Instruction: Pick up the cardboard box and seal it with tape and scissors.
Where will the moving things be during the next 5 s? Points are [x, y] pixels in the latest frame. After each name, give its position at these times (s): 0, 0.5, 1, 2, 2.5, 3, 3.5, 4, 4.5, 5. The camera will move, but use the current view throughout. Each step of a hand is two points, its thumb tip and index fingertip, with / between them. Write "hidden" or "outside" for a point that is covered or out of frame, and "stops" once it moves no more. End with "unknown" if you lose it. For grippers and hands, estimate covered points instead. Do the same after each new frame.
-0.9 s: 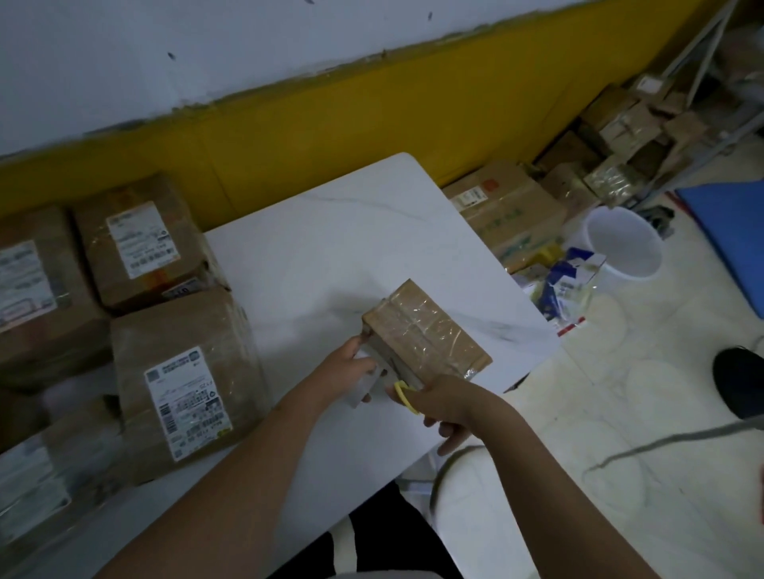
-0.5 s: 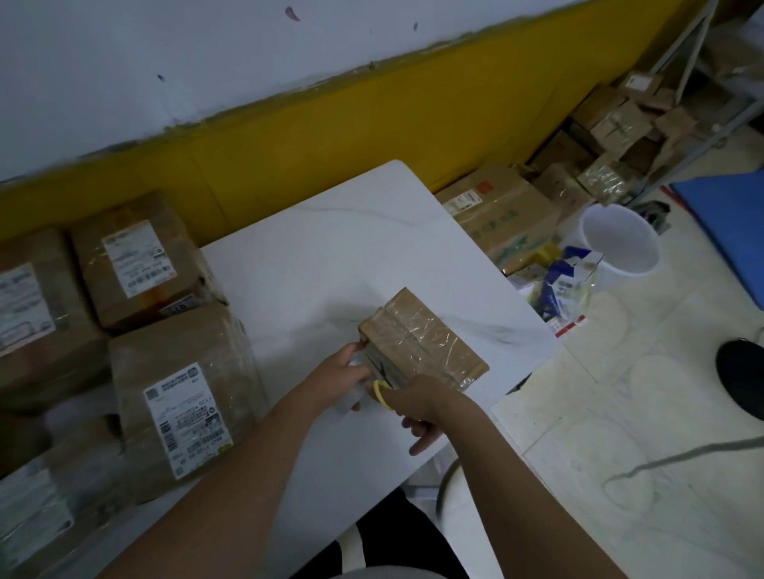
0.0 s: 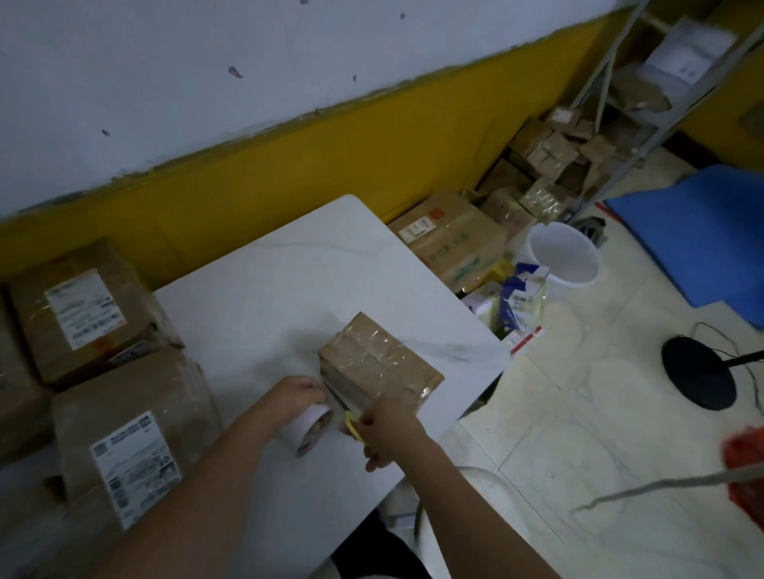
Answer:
small taped cardboard box: [380, 369] [380, 369] [380, 369] [380, 369] [380, 369] [380, 369] [375, 371] [374, 376] [206, 296] [143, 278]
yellow-handled scissors: [347, 415] [328, 437] [311, 437] stops
roll of clear tape: [308, 429] [279, 456] [266, 547] outside outside hidden hidden hidden hidden hidden
left hand: [325, 397]/[327, 403] [280, 425]/[278, 442] [253, 520]/[266, 512] outside outside outside [320, 412]/[327, 425] [343, 342]/[347, 354] [222, 228]/[40, 209] outside
right hand: [346, 419]/[361, 445] [340, 453]/[357, 444] [327, 447]/[323, 445] outside outside outside [381, 381]/[378, 345] [362, 340]/[375, 335] [253, 287]/[195, 264] [57, 276]/[107, 244]

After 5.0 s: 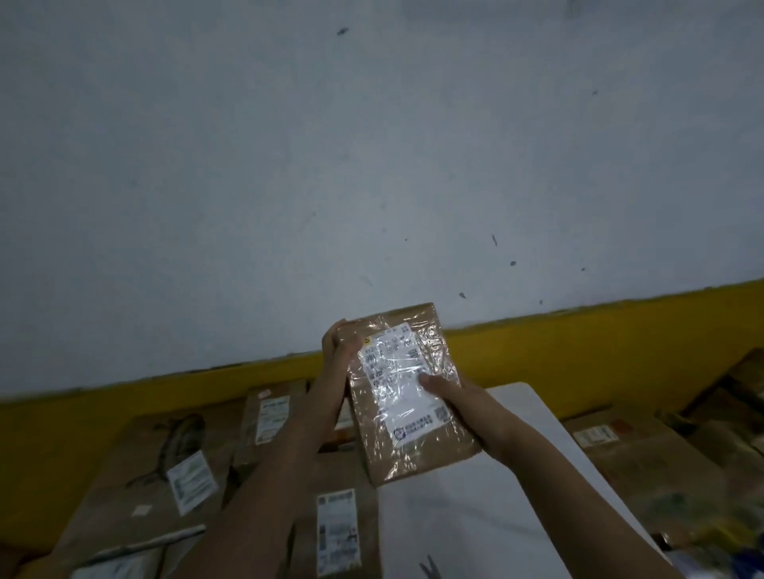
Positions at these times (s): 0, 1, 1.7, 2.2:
small taped cardboard box: [406, 392] [431, 414] [404, 418] [389, 412]
left hand: [368, 330]/[357, 326] [395, 421]/[389, 421] [398, 434]/[395, 416] [394, 426]/[388, 409]
right hand: [421, 375]/[414, 370] [439, 401]/[431, 412] [418, 392]/[416, 397] [409, 391]/[413, 398]

